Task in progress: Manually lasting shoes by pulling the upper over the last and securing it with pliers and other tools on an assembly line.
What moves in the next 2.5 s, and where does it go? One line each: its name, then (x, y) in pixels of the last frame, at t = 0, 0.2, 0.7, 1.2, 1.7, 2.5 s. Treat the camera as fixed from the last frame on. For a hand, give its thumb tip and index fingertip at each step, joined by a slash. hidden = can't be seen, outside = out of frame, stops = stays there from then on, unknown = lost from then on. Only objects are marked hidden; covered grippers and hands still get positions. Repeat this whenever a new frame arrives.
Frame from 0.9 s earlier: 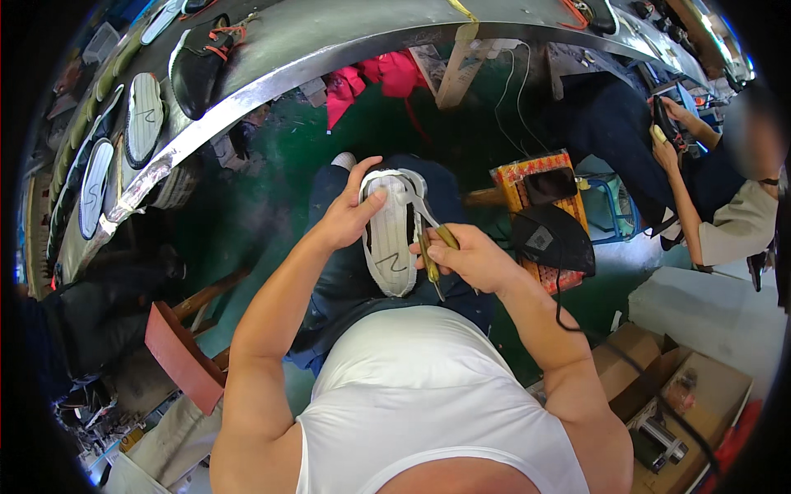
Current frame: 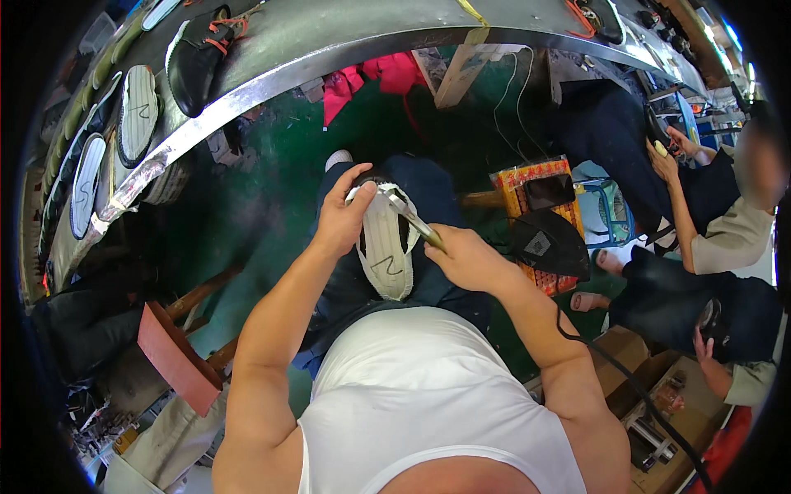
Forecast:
black shoe on a last with white insole: (386, 240) (386, 232) (396, 284) (393, 281) (405, 274) (398, 233)
metal lasting pliers with olive handles: (417, 221) (460, 235) (454, 312) (398, 241) (405, 242) (440, 206)
left hand: (372, 184)/(371, 167) (374, 226)/(369, 186) (404, 328)/(408, 308) (389, 296)/(378, 249) (350, 185)/(367, 159) (381, 217)/(378, 214)
right hand: (429, 253)/(430, 242) (445, 275)/(443, 246) (416, 307)/(431, 286) (394, 300)/(398, 230) (400, 297)/(411, 221) (410, 229)/(424, 211)

